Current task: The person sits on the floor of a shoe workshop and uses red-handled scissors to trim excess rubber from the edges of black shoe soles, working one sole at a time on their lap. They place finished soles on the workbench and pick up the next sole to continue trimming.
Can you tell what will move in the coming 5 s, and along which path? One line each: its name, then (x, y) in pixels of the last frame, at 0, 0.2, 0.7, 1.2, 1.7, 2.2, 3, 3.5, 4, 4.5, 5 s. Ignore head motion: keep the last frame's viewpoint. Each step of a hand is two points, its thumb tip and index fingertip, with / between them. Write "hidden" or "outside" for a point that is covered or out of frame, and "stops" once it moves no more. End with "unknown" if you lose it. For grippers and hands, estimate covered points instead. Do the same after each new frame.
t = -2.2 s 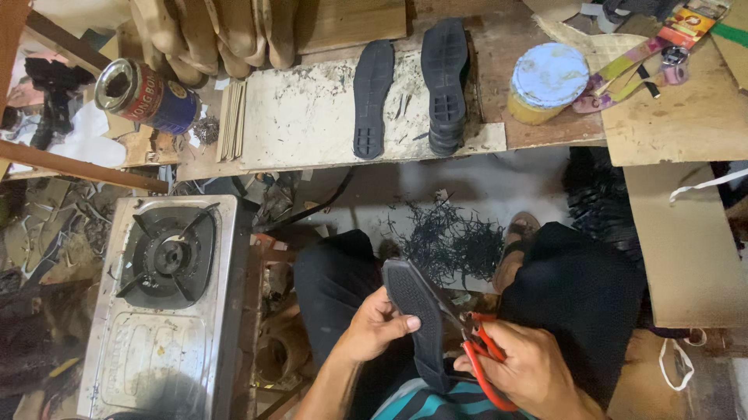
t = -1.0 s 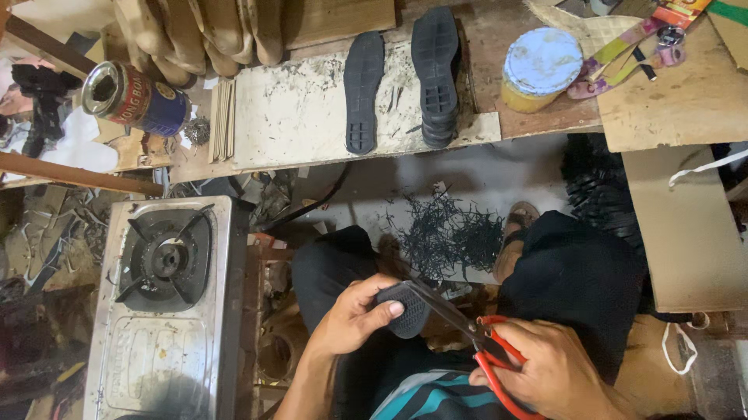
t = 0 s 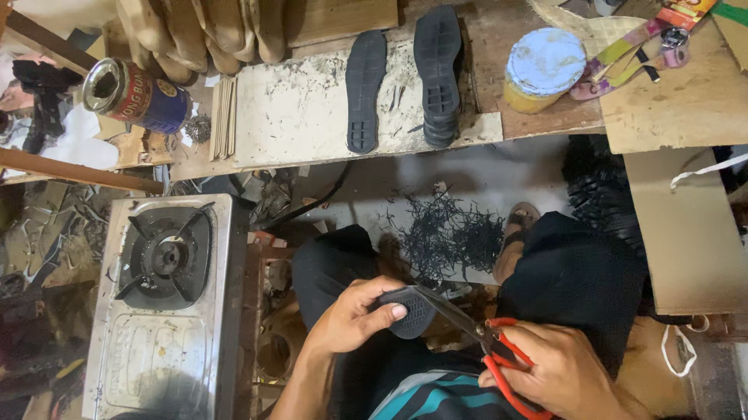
red-handled scissors: (486, 339) (491, 342) (496, 268) (480, 320) (475, 333) (477, 338) (484, 342) (480, 343) (475, 346) (472, 338) (469, 325)
black rubber shoe sole: (407, 313) (407, 312) (461, 298) (369, 249) (363, 254) (361, 257) (374, 265) (400, 286) (404, 295) (425, 310) (434, 313)
left hand: (403, 311)/(411, 298) (403, 311)/(409, 301) (431, 309)/(433, 303) (386, 269)/(374, 239) (375, 275)/(362, 245) (375, 279)/(360, 246) (383, 300)/(374, 256) (395, 285)/(390, 256) (396, 282)/(393, 256) (422, 301)/(423, 273) (433, 312)/(438, 281)
right hand: (485, 376)/(492, 334) (487, 374)/(491, 329) (474, 299)/(480, 286) (472, 345)/(482, 334) (460, 362)/(472, 318) (467, 366)/(475, 320) (478, 367)/(493, 352) (473, 371)/(485, 358) (469, 378)/(465, 351) (466, 358)/(469, 355) (467, 352)/(464, 346)

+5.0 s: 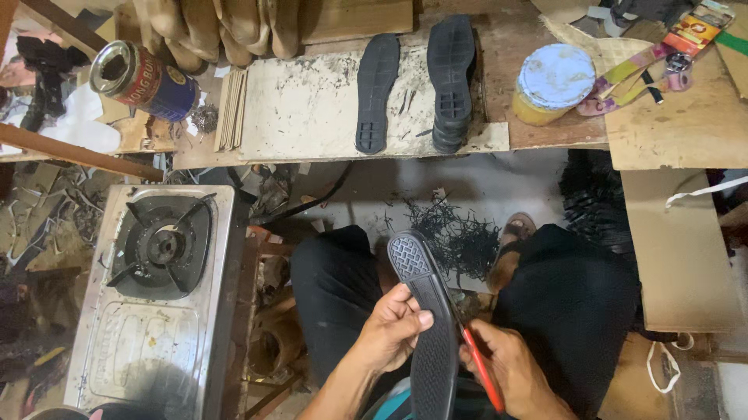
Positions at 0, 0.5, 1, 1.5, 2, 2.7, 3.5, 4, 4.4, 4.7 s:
red-handled scissors: (464, 331) (470, 333) (457, 319) (475, 333) (483, 337) (502, 353) (497, 350) (503, 361) (505, 353) (530, 322)
black rubber shoe sole: (431, 317) (416, 303) (428, 306) (409, 298) (421, 310) (422, 312) (415, 306) (419, 316) (420, 309) (408, 264)
left hand: (430, 315)/(436, 286) (384, 275)/(407, 262) (409, 285)/(412, 269) (398, 298)/(407, 281) (409, 306)/(420, 290) (408, 313)/(422, 295) (401, 308)/(412, 292) (404, 317)/(420, 299) (405, 312)/(421, 294) (398, 272)/(405, 251)
right hand: (461, 358)/(458, 352) (466, 357)/(461, 344) (442, 338)/(463, 320) (467, 369)/(478, 324) (467, 369)/(484, 318) (495, 396)/(507, 354) (494, 391)/(500, 348) (505, 408)/(504, 359) (505, 388)/(506, 355) (517, 346)/(536, 325)

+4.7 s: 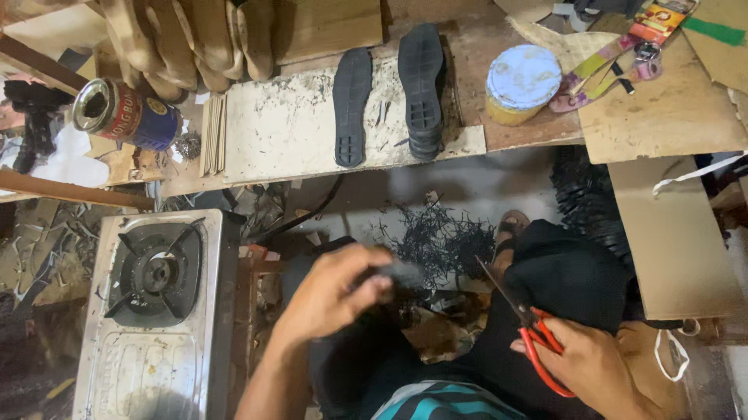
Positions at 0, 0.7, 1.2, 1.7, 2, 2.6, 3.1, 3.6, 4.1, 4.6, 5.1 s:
red-handled scissors: (526, 321) (507, 320) (506, 318) (504, 315) (485, 333) (464, 354) (459, 352) (458, 346) (455, 345) (465, 339) (471, 335)
black rubber shoe sole: (392, 275) (419, 74) stops
black rubber shoe sole: (351, 107) (351, 107) (351, 100) (379, 206) (368, 253) (369, 273) (382, 285) (395, 294) (403, 302) (408, 304) (396, 295)
left hand: (385, 283)/(390, 262) (408, 115)/(414, 96) (367, 133)/(341, 109) (386, 234)/(394, 213) (389, 272)/(386, 250) (389, 291)/(385, 265) (401, 303)/(398, 275) (408, 314)/(402, 273) (414, 323)/(410, 284) (419, 325)/(415, 286) (374, 282)/(373, 261)
right hand: (515, 347)/(532, 324) (500, 338)/(524, 311) (502, 336)/(522, 310) (499, 333)/(520, 312) (479, 358)/(491, 350) (456, 382)/(469, 365) (454, 370)/(461, 358) (448, 371)/(460, 338) (450, 365)/(454, 347) (456, 368)/(460, 351) (459, 360)/(467, 346)

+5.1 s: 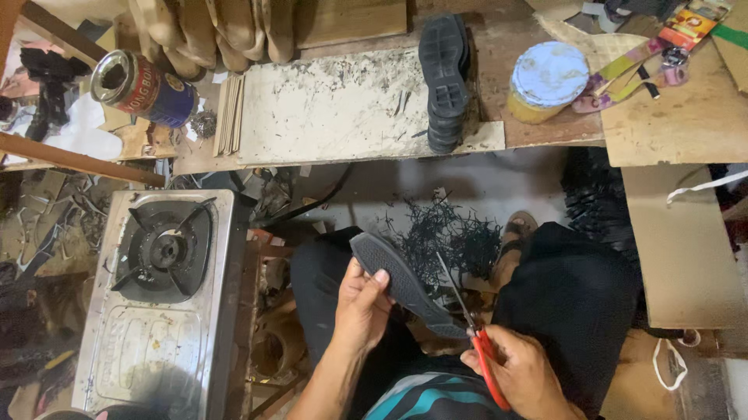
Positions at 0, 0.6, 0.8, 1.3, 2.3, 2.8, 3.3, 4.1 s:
red-handled scissors: (475, 331) (456, 335) (455, 332) (458, 332) (472, 344) (474, 344) (479, 346) (472, 328)
black rubber shoe sole: (404, 286) (411, 301) (411, 302) (416, 312) (401, 312) (402, 314) (402, 323) (439, 346)
left hand: (382, 272)/(382, 251) (395, 292)/(393, 270) (398, 294)/(397, 270) (404, 304)/(405, 279) (394, 310)/(403, 293) (395, 312)/(406, 295) (397, 321)/(408, 307) (436, 347)/(453, 319)
right hand: (461, 355)/(469, 342) (440, 361)/(457, 336) (446, 361)/(460, 334) (446, 360)/(462, 327) (457, 378)/(471, 339) (465, 381)/(474, 340) (473, 390)/(489, 355) (458, 357)/(473, 351)

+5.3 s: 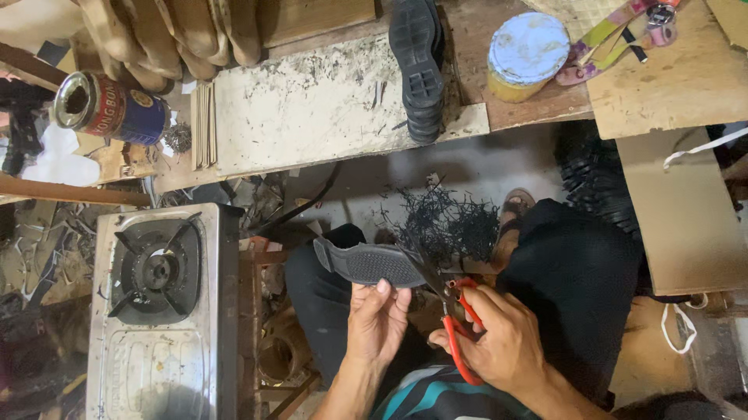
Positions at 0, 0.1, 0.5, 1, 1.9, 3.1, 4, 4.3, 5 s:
red-handled scissors: (450, 302) (450, 303) (452, 305) (457, 304) (472, 329) (467, 330) (472, 339) (465, 336) (467, 347)
black rubber shoe sole: (370, 264) (372, 264) (372, 264) (372, 267) (352, 263) (365, 275) (382, 290) (381, 289) (387, 303)
left hand: (382, 282)/(377, 262) (382, 283)/(377, 263) (383, 284)/(376, 263) (384, 286)/(379, 266) (370, 288)/(362, 267) (384, 298)/(372, 263) (378, 303)/(383, 275) (382, 297)/(376, 271) (389, 308)/(384, 285)
right hand: (431, 339)/(455, 294) (430, 336)/(456, 300) (431, 339)/(457, 311) (442, 341)/(460, 297) (464, 367)/(473, 326) (457, 366)/(463, 317) (468, 376)/(472, 341) (459, 373)/(469, 333) (463, 386)/(472, 355)

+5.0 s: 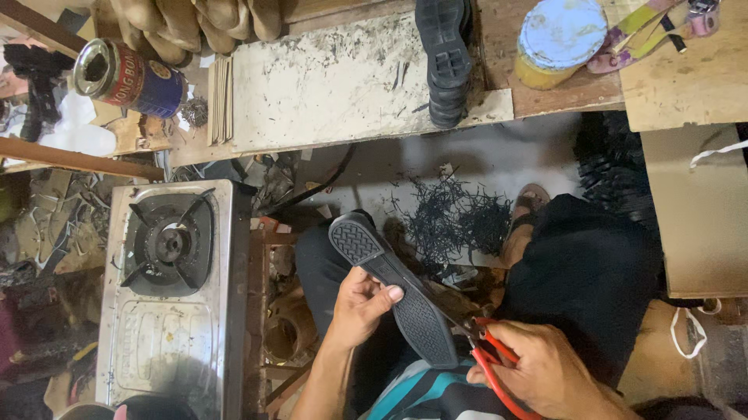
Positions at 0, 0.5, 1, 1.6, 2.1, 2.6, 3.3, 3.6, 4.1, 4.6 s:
red-handled scissors: (475, 336) (475, 339) (473, 332) (475, 329) (475, 315) (469, 318) (475, 310) (500, 328) (492, 323) (498, 327)
black rubber shoe sole: (395, 288) (397, 291) (419, 300) (422, 303) (434, 309) (417, 285) (424, 291) (410, 288) (421, 299) (426, 301)
left hand: (397, 293)/(394, 271) (399, 292)/(394, 265) (417, 298)/(417, 270) (425, 299)/(424, 266) (431, 306)/(434, 273) (386, 258)/(390, 238) (411, 282)/(414, 260) (405, 292)/(410, 263) (419, 307)/(418, 244) (422, 308)/(424, 241)
right hand: (468, 375)/(479, 344) (473, 369)/(478, 349) (467, 364)/(472, 340) (470, 363)/(465, 338) (470, 340)/(470, 336) (459, 346)/(472, 325) (464, 346)/(481, 302) (499, 367)/(503, 322) (483, 364)/(495, 318) (496, 373)/(502, 316)

